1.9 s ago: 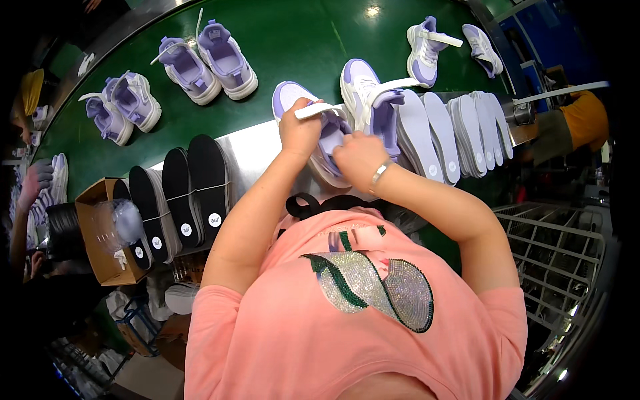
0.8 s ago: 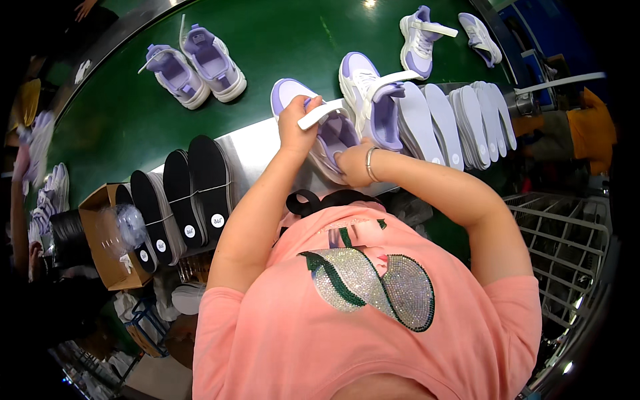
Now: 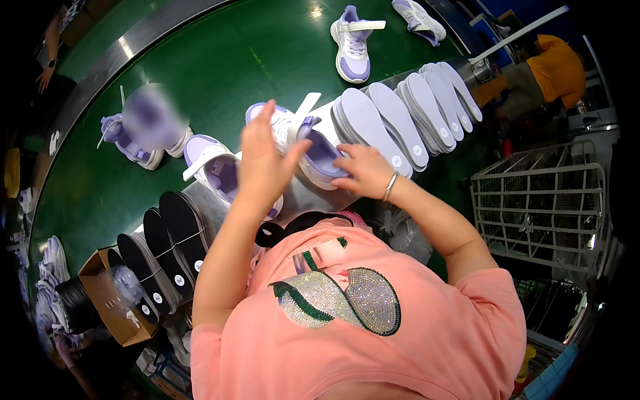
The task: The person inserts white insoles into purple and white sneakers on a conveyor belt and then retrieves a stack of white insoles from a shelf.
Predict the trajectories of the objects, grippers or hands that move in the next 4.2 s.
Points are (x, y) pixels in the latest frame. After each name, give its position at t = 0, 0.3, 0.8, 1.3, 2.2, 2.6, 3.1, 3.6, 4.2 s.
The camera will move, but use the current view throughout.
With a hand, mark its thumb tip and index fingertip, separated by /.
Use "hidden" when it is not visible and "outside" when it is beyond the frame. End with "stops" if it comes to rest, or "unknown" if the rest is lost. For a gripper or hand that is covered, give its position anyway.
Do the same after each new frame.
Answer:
white insole: (399, 124) (398, 121) (404, 132) (320, 158) hidden hidden (315, 172) (315, 170) hidden
left hand: (291, 138)/(270, 110) (300, 123)/(282, 117) (288, 119)/(281, 127) (295, 127)/(288, 132) (288, 128)/(282, 132) (288, 127)/(282, 130) (280, 121)/(291, 137) (282, 119)/(290, 133) (120, 238)/(115, 228)
right hand: (344, 173)/(344, 162) (397, 131)/(408, 122) (399, 129)/(397, 137) (337, 174)/(341, 161) (328, 170)/(325, 166) (335, 179)/(333, 172) (318, 162)/(309, 149) (314, 139)/(315, 140) (342, 197)/(332, 177)

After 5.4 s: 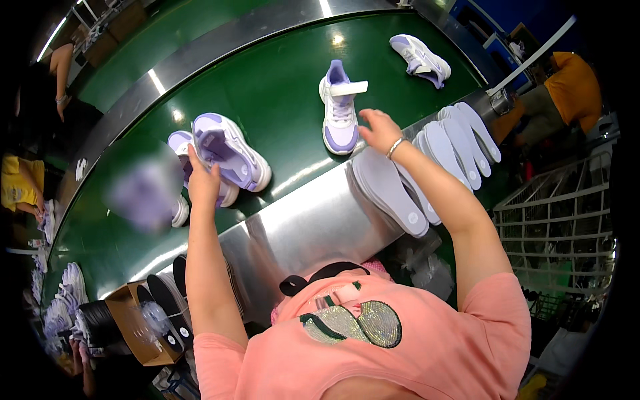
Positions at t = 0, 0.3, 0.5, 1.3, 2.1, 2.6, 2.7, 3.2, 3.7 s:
purple and white sneaker: (339, 108) (338, 111) (323, 117) (315, 220) (306, 214) (303, 212) (304, 212) (308, 207) (313, 203)
white insole: (391, 191) (391, 191) (391, 191) (391, 191) (341, 228) (321, 218) (331, 221) hidden hidden
left hand: (216, 167)/(192, 150) (262, 200)/(249, 183) (290, 211)/(279, 199) (309, 229)/(293, 210) (283, 192)/(281, 195) (293, 196)/(284, 194) (297, 197)/(285, 194) (321, 199)/(300, 191) (322, 197)/(301, 189)
right hand: (358, 131)/(359, 116) (341, 103)/(344, 90) (316, 98)/(325, 95) (366, 204)/(365, 204) (378, 238)/(379, 232) (338, 232)/(336, 221) (353, 233)/(352, 222) (336, 220)/(332, 215) (333, 220)/(321, 207)

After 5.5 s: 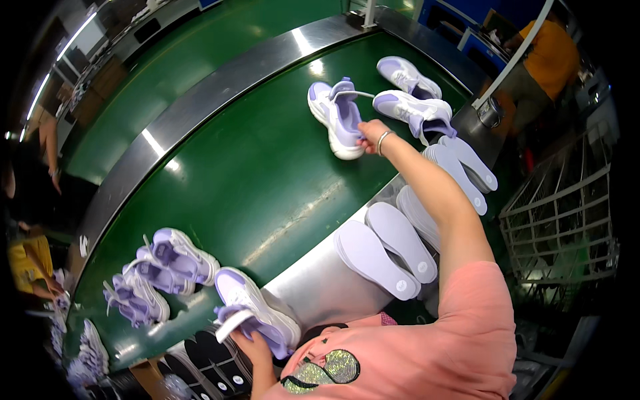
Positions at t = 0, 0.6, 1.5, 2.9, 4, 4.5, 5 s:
purple and white sneaker: (256, 312) (241, 334) stops
purple and white sneaker: (337, 119) (298, 314) (307, 299) (312, 285) (313, 291) (323, 283) (325, 283)
white insole: (402, 241) (402, 241) (391, 284) hidden (330, 304) (338, 298) (341, 299)
left hand: (253, 333)/(229, 318) (306, 305)/(286, 285) (284, 282)/(278, 276) (293, 281)/(285, 275) (292, 293)/(284, 286) (295, 270)/(303, 269) (302, 272)/(300, 267)
right hand: (357, 125)/(357, 135) (344, 313)/(341, 296) (386, 288)/(389, 293) (340, 296)/(340, 291) (348, 318)/(342, 306) (326, 290)/(313, 280) (327, 283)/(330, 282)

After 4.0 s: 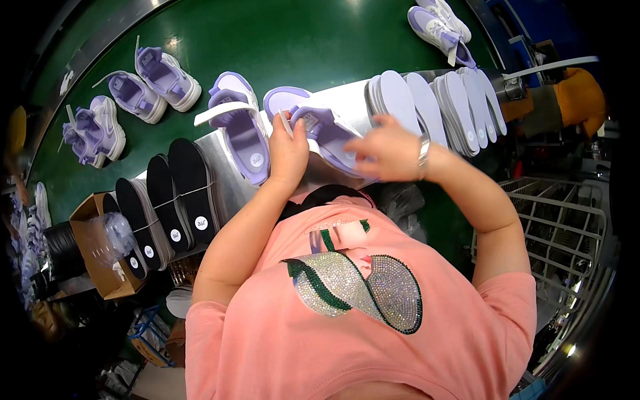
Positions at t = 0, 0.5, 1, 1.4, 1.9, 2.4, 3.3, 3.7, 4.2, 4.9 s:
purple and white sneaker: (240, 127) (240, 127) (240, 127) (240, 127) (240, 127) (229, 93) (174, 67) stops
purple and white sneaker: (318, 133) (330, 132) (333, 132) (338, 127) (321, 115) (281, 102) (214, 50) stops
purple and white sneaker: (439, 35) (439, 35) (439, 35) (439, 35) (439, 35) (439, 35) (439, 35) (439, 35) (387, 9) (329, 44)
purple and white sneaker: (448, 17) (448, 17) (448, 17) (448, 17) (448, 17) (448, 17) (448, 17) (435, 14) (393, 3) (354, 23)
white insole: (338, 148) (347, 147) (353, 146) hidden hidden hidden hidden hidden hidden hidden
left hand: (301, 120)/(290, 113) (310, 97)/(315, 106) (322, 97)/(316, 98) (313, 117)/(313, 108) (124, 199)/(106, 204) (252, 110)/(235, 81) (281, 134)/(271, 118) (286, 133)/(276, 117) (291, 129)/(282, 113) (317, 85)/(288, 59)
right hand: (362, 164)/(356, 150) (340, 128)/(330, 112) (348, 116)/(348, 119) (377, 120)/(373, 106) (351, 138)/(349, 125) (353, 131)/(347, 116) (410, 23)/(404, 15) (438, 44)/(457, 44) (416, 32)/(417, 29) (356, 79)/(363, 77)

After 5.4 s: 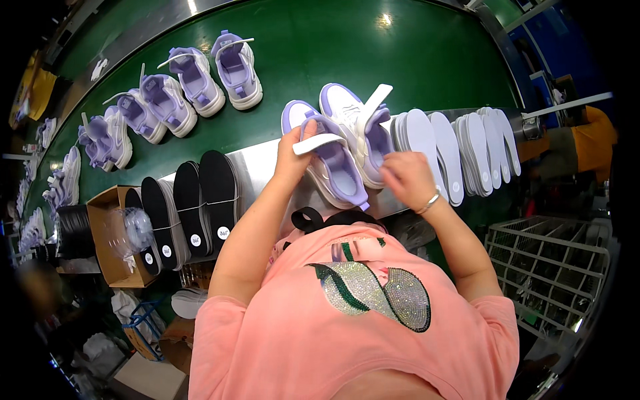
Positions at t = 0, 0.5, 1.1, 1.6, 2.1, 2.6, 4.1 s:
white insole: (423, 145) (427, 146) (345, 157) (354, 165) hidden hidden (342, 171)
left hand: (314, 124)/(318, 135) (326, 148)/(324, 130) (342, 145)/(337, 133) (338, 150)/(331, 130) (337, 148)/(333, 134) (339, 144)/(333, 132) (333, 142)/(327, 131)
right hand: (385, 170)/(387, 168) (425, 163)/(437, 156) (358, 179)/(360, 174) (369, 188)/(370, 183) (351, 178)/(349, 173) (350, 176)/(341, 164) (359, 194)/(355, 177)

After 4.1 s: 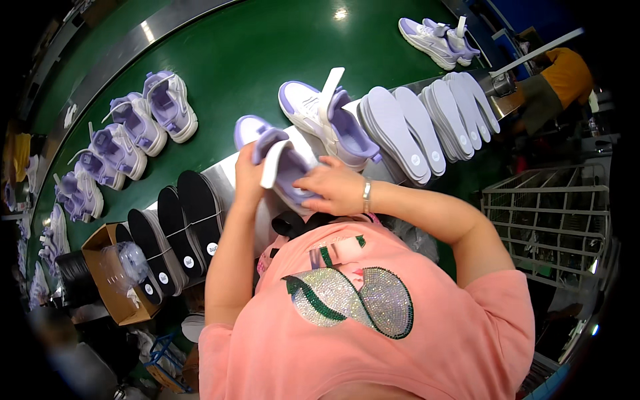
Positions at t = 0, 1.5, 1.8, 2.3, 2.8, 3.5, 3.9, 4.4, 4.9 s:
purple and white sneaker: (278, 164) (260, 154) (260, 154) (260, 154) (260, 154) (260, 154) (260, 154) (260, 154) (245, 137)
purple and white sneaker: (328, 123) (328, 136) (330, 138) (330, 139) (328, 138) (332, 139) (335, 141) (343, 137) (310, 125)
white insole: (420, 130) (420, 130) (353, 147) hidden hidden (348, 146) (352, 149) hidden hidden
left hand: (279, 151)/(272, 141) (330, 114)/(320, 115) (326, 115)/(320, 117) (328, 118)/(321, 121) (328, 116)/(324, 114) (326, 123)/(321, 122) (331, 120)/(328, 119) (327, 137)/(306, 117) (291, 139)/(268, 102)
right hand: (314, 201)/(307, 183) (372, 155)/(375, 157) (370, 160)/(376, 150) (354, 156)/(355, 155) (349, 155)/(343, 146) (371, 173)/(364, 165) (375, 180)/(368, 169) (363, 178)/(359, 166) (329, 176)/(316, 152)

